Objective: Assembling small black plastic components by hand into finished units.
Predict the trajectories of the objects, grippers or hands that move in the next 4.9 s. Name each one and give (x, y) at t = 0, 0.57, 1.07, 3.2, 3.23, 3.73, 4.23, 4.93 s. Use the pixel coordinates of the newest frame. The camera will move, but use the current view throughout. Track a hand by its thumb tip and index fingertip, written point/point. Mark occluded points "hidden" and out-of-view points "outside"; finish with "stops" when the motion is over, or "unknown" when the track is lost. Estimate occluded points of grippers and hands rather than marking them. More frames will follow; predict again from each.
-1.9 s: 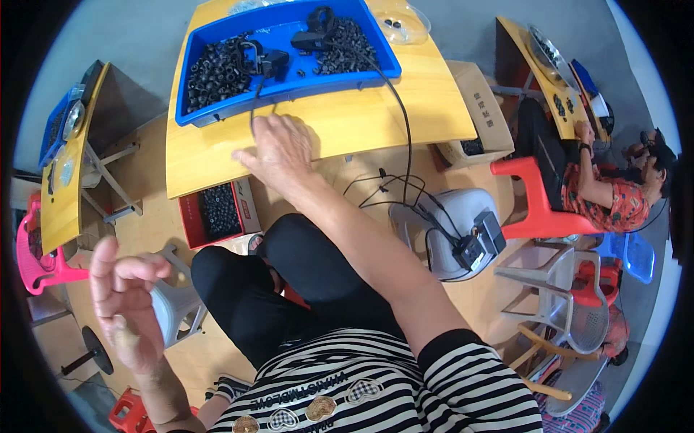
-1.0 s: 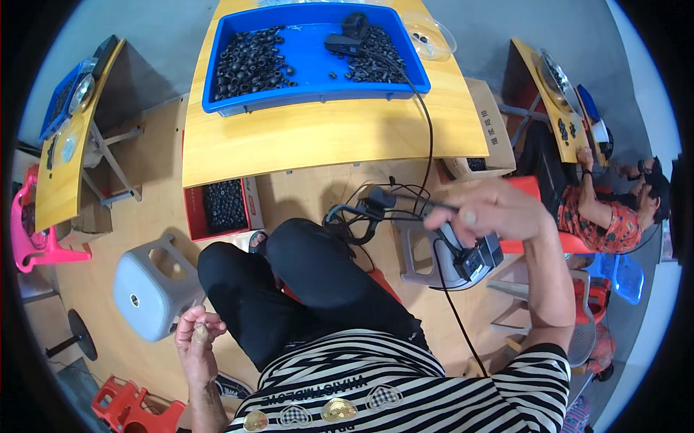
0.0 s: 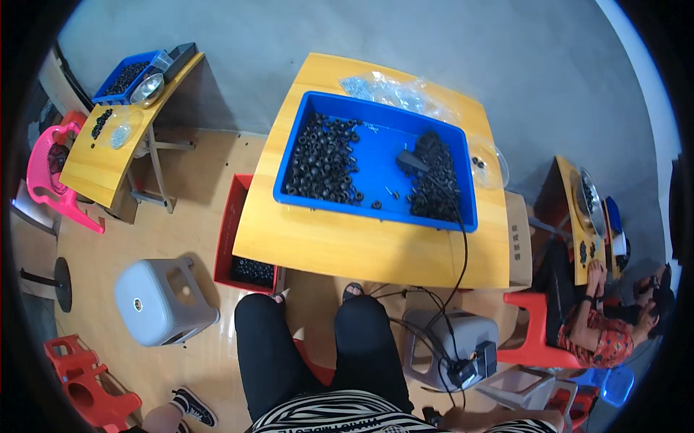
black wired camera with wrist strap: (433, 416) hidden hidden (281, 277) (284, 281) (285, 310) (281, 311) (290, 299)
left hand: (226, 395)/(230, 389) (209, 401)/(217, 396) (182, 418)/(196, 415) (275, 309)/(273, 260) (280, 315)/(277, 263) (279, 342)/(275, 297) (254, 329)/(268, 307) (257, 297)/(292, 316)
right hand: (449, 407)/(447, 404) (450, 380)/(447, 379) (443, 381)/(439, 381) (314, 296)/(307, 264) (314, 292)/(303, 263) (311, 321)/(315, 257) (314, 326)/(307, 295) (318, 319)/(313, 300)

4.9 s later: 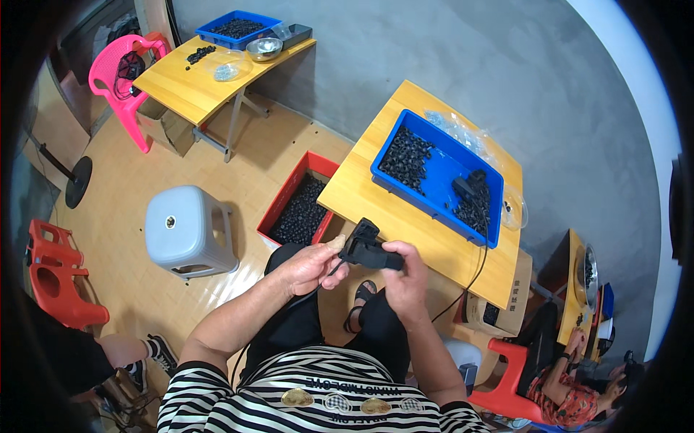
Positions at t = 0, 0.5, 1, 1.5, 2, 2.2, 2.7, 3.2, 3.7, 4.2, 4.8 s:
black wired camera with wrist strap: (363, 244) (380, 248) (355, 267) (330, 280) (316, 276) (305, 285) (309, 261) (300, 283) (313, 280) (296, 275) hidden
left hand: (338, 233)/(356, 260) (345, 269)/(354, 275) (354, 271)/(362, 242) (325, 249)/(353, 202) (346, 199)/(340, 162) (384, 210)/(365, 158) (267, 141)/(290, 134) (274, 158)/(295, 142) (288, 159)/(309, 153) (309, 173)/(327, 172) (341, 287)/(346, 288)
right hand: (380, 264)/(388, 244) (406, 237)/(402, 232) (346, 275)/(359, 271) (335, 290)/(350, 281) (312, 302)/(325, 282) (305, 311)/(311, 294) (303, 287)/(332, 238) (292, 299)/(302, 255) (332, 277)/(297, 287) (304, 279)/(289, 279) (478, 219)/(487, 212)

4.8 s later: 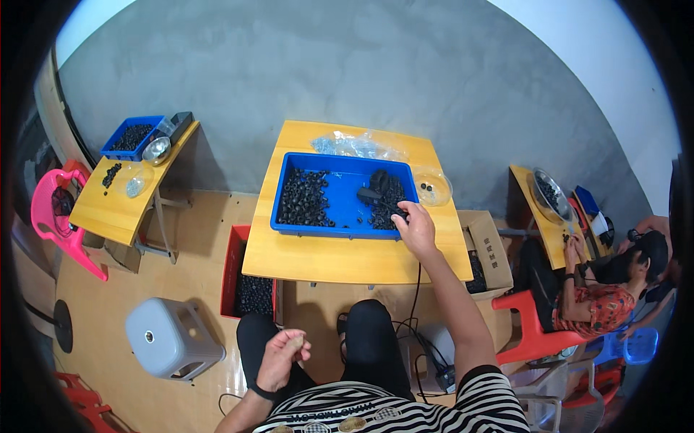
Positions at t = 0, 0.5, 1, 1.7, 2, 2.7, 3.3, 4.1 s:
black wired camera with wrist strap: (371, 194) (375, 196) (364, 252) (326, 293) (310, 303) (299, 298) (280, 276) (335, 304)
left hand: (298, 337)/(303, 336) (292, 334)/(297, 332) (324, 305)/(323, 294) (323, 318)/(314, 288) (304, 310)/(313, 295) (285, 289)/(301, 294) (255, 268)/(280, 266) (359, 315)/(332, 281)
right hand: (395, 217)/(401, 206) (392, 203)/(393, 200) (395, 258)/(388, 261) (369, 299)/(361, 295) (345, 319)/(342, 314) (328, 330)/(321, 316) (302, 355)/(296, 349) (280, 355)/(282, 309)

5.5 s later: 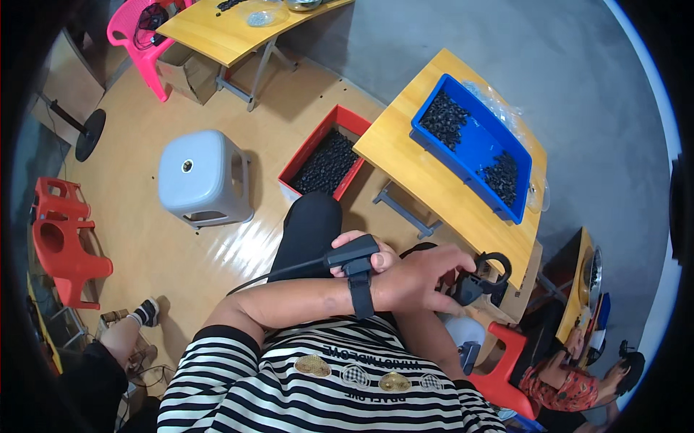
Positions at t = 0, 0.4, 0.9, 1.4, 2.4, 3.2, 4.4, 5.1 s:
black wired camera with wrist strap: (352, 255) (348, 246) (361, 252) (345, 250) (363, 259) (327, 262) (335, 280) (345, 287)
black wired camera with wrist strap: (473, 286) (480, 230) (435, 159) (411, 164) (458, 174) (422, 182) (421, 225) (457, 233)
left hand: (451, 306)/(472, 269) (472, 252)/(476, 223) (439, 158)/(429, 144) (411, 162)/(407, 157) (460, 188)/(453, 162) (421, 183)/(418, 169) (423, 209)/(426, 223) (429, 243)/(437, 220)
right hand: (378, 256)/(333, 241) (367, 246)/(351, 229) (373, 251)/(359, 229) (361, 257)/(359, 260) (325, 292)/(323, 269) (334, 273)/(347, 249) (434, 239)/(433, 226) (460, 234)/(457, 212)

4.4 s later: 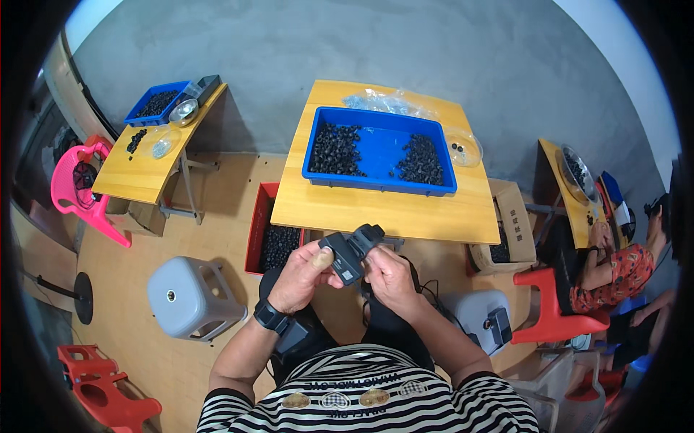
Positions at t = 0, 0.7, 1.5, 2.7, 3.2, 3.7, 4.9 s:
black wired camera with wrist strap: (290, 336) (298, 337) (317, 354) (322, 355) (318, 353) (308, 350) (329, 349)
black wired camera with wrist strap: (344, 257) (376, 245) (385, 267) (398, 298) (429, 280) (420, 292) (395, 298)
left hand: (327, 246)/(344, 253) (350, 269)/(350, 246) (371, 295)/(371, 283) (385, 317)/(378, 312) (378, 311)/(380, 296) (375, 316)/(372, 301) (396, 307)/(395, 287)
right hand: (368, 259)/(359, 249) (380, 244)/(369, 227) (353, 276)/(365, 225) (330, 234)/(349, 190) (366, 217)/(353, 207) (361, 210)/(362, 184) (363, 210)/(363, 193)

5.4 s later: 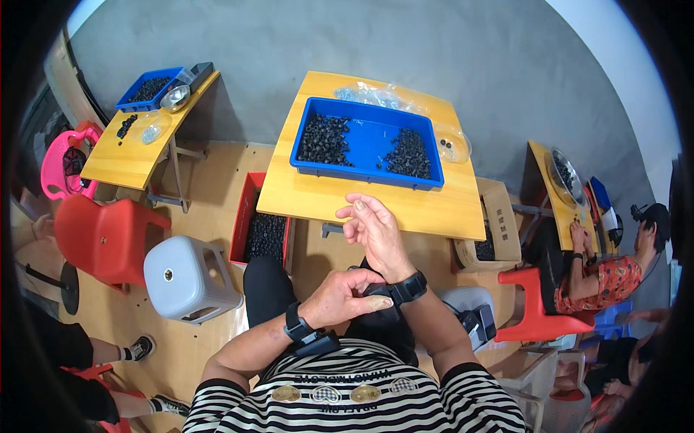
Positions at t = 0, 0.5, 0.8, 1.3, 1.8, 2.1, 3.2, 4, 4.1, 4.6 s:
black wired camera with wrist strap: (316, 344) (318, 353) (313, 352) (299, 296) (286, 315) (285, 313) (359, 333) (320, 272) (323, 269) (339, 263)
black wired camera with wrist strap: (382, 294) (389, 306) (401, 325) (382, 365) (365, 368) (390, 344) (437, 298) (429, 313) (438, 303) (439, 222)
left hand: (383, 303)/(384, 287) (390, 315)/(393, 299) (379, 312)/(381, 299) (317, 193)/(325, 200) (301, 207)/(308, 207) (312, 218)/(317, 221) (442, 294)/(434, 302) (372, 213)/(380, 217) (379, 209)/(389, 212) (396, 212)/(397, 218)
right hand: (357, 205)/(346, 199) (378, 210)/(356, 214) (377, 230)/(360, 234) (309, 324)/(320, 279) (290, 330)/(294, 305) (327, 280)/(328, 257) (404, 246)/(404, 241) (387, 260)/(387, 256) (399, 245)/(399, 242) (410, 171)/(412, 165)

